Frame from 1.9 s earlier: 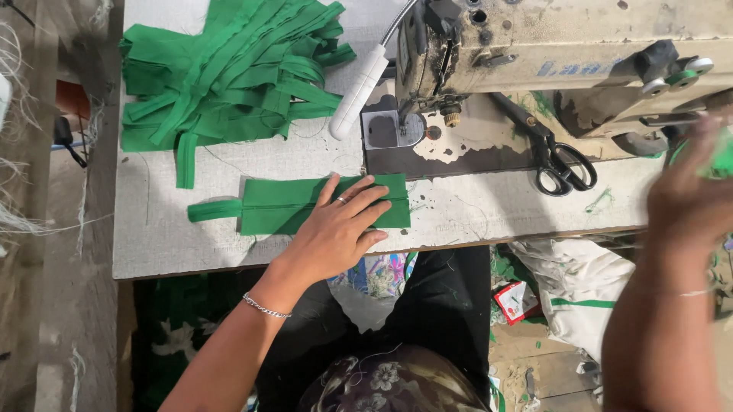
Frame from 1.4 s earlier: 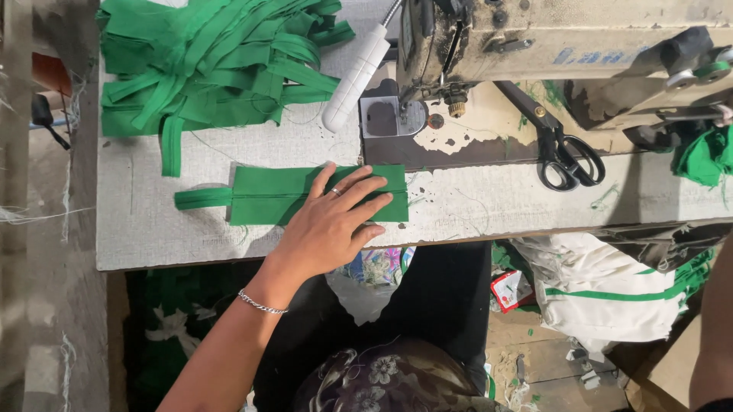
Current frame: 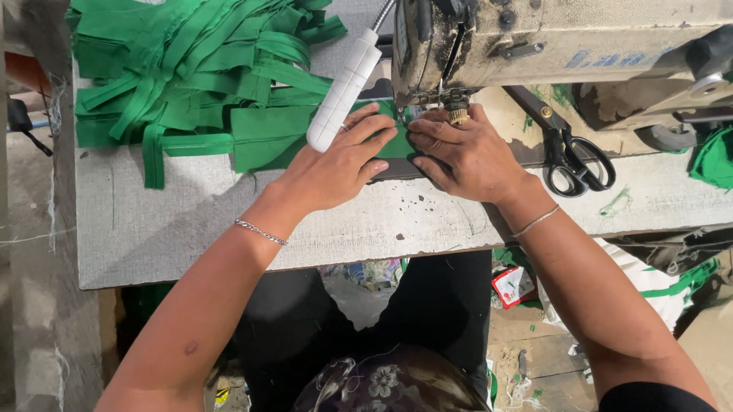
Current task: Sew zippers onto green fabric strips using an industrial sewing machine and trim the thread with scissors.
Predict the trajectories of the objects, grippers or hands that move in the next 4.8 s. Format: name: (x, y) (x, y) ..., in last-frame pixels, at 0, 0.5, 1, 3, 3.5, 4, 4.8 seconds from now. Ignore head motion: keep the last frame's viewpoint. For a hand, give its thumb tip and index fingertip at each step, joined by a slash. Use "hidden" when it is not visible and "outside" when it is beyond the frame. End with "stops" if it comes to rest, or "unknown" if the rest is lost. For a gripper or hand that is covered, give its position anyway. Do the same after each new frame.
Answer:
green fabric strip with zipper: (300, 137) (303, 136) (306, 133) (302, 114) (297, 137) (208, 261) (212, 266)
black scissors: (560, 135) (560, 135) (560, 135) (560, 135) (560, 135) (560, 132) (429, 315)
left hand: (387, 167)/(392, 136) (387, 167)/(394, 134) (392, 164)/(397, 131) (383, 144)/(388, 110) (383, 176)/(385, 141) (300, 271)/(296, 231) (302, 256)/(281, 226)
right hand: (415, 159)/(411, 140) (417, 157)/(418, 141) (615, 150)/(681, 109) unknown

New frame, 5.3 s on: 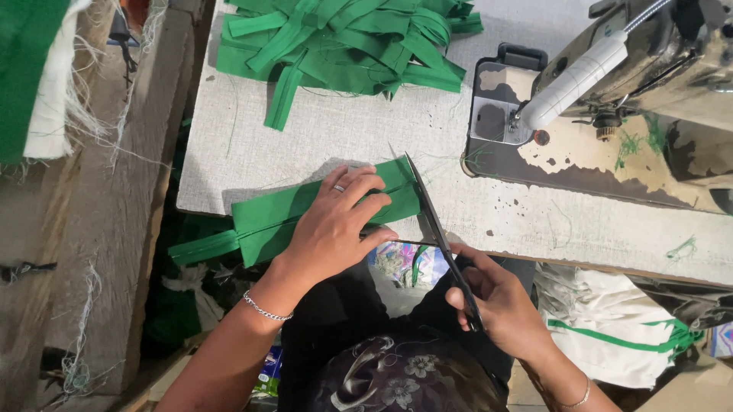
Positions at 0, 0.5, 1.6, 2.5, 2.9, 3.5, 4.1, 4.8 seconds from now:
green fabric strip with zipper: (315, 212) (313, 212) (358, 239) (354, 240) (352, 241) (358, 244) (500, 297) (516, 284)
black scissors: (444, 252) (567, 242) (706, 197) stops
left hand: (394, 235)/(385, 205) (379, 212)/(382, 209) (375, 192)/(364, 174) (363, 197)/(355, 181) (362, 197)/(357, 180) (371, 187)/(368, 175) (514, 254)/(516, 249) (528, 275)/(523, 275)
right hand: (449, 291)/(448, 249) (567, 275)/(575, 242) (601, 183)/(605, 175) (513, 187)/(514, 166) (552, 137)/(562, 135) (507, 168)/(514, 140) (526, 274)/(515, 247) (546, 289)/(539, 280)

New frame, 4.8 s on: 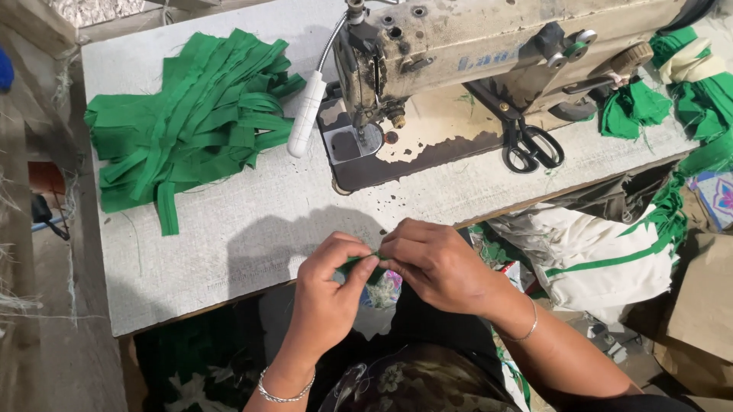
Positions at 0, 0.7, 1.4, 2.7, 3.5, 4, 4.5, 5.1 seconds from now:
green fabric strip with zipper: (364, 270) (393, 278) (385, 264) (382, 253) (277, 268) (321, 220) stops
left hand: (374, 258)/(373, 259) (386, 263)/(381, 242) (387, 242)/(385, 244) (404, 260)/(392, 223) (308, 225)/(307, 225) (366, 174)/(361, 165) (365, 170)/(359, 169) (364, 164)/(353, 147)
right hand: (380, 263)/(379, 258) (396, 254)/(391, 256) (395, 254)/(392, 244) (405, 254)/(403, 251) (371, 186)/(367, 160) (371, 185)/(373, 181) stops

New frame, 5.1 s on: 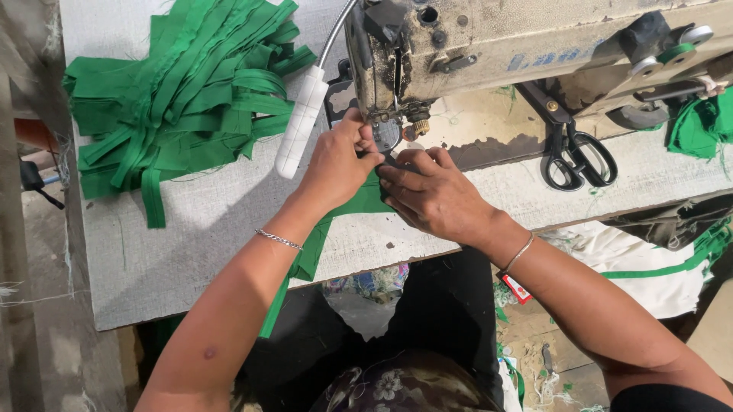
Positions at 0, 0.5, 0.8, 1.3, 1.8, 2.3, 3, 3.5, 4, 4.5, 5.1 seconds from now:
green fabric strip with zipper: (323, 223) (312, 226) (294, 188) (298, 189) (295, 191) (296, 192) (292, 179) stops
left hand: (380, 161)/(368, 142) (344, 245)/(348, 172) (273, 188)/(293, 185) (379, 210)/(378, 181) (383, 218)/(379, 182) (382, 216)/(378, 180) (382, 194)/(377, 159) (379, 191)/(377, 157) (378, 188)/(375, 155) (376, 187)/(375, 156) (380, 192)/(374, 157)
right hand: (384, 196)/(382, 187) (383, 199)/(377, 188) (385, 200)/(378, 186) (383, 199)/(379, 184) (406, 170)/(392, 164) (399, 191)/(385, 170) (381, 193)/(381, 149) (411, 196)/(409, 159) unknown

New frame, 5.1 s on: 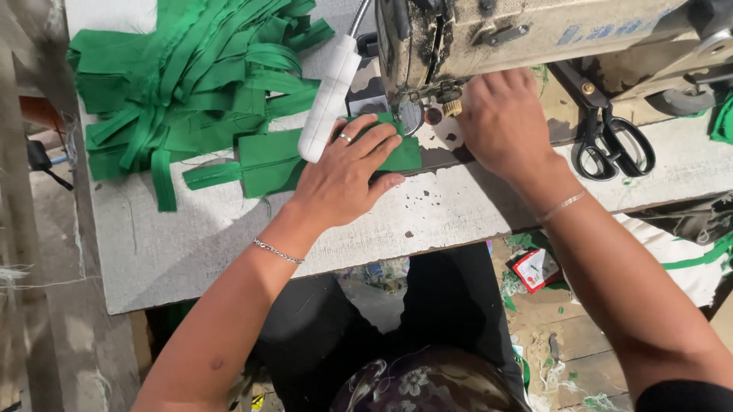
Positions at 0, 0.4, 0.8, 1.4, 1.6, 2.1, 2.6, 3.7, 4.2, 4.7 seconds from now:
green fabric strip with zipper: (312, 159) (308, 158) (308, 153) (306, 136) (304, 136) (308, 138) (299, 142) (306, 149) stops
left hand: (401, 179)/(396, 142) (399, 177)/(399, 140) (396, 172)/(397, 135) (394, 157)/(394, 120) (393, 155)/(393, 120) (394, 163)/(394, 129) (392, 170)/(387, 137) (399, 127)/(396, 119) (401, 128)/(397, 121) (405, 129)/(395, 122)
right hand: (452, 122)/(464, 97) (406, 175)/(404, 141) (413, 173)/(415, 129) (655, 118)/(703, 79) (669, 112)/(665, 94) (691, 110)/(688, 99) (415, 130)/(417, 125) (406, 112)/(404, 114) (405, 113)/(410, 122) (400, 115)/(418, 121)

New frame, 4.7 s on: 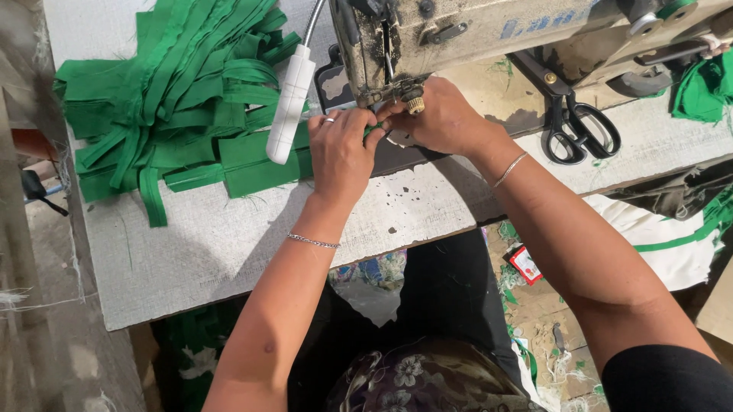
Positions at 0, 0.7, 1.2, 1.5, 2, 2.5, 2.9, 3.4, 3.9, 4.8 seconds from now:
left hand: (383, 132)/(371, 125) (377, 131)/(379, 127) (374, 133)/(372, 126) (373, 133)/(377, 128) (366, 134)/(374, 130) (370, 133)/(356, 121) (379, 148)/(367, 123) (379, 144)/(377, 139) (371, 152)/(367, 130) (377, 165)/(374, 142)
right hand: (376, 118)/(395, 123) (384, 123)/(399, 132) (389, 121)/(389, 123) (390, 123)/(397, 125) (396, 121)/(407, 128) (384, 127)/(382, 118) (377, 138)/(392, 133) (383, 138)/(383, 128) (383, 138)/(390, 134) (399, 147)/(390, 140)

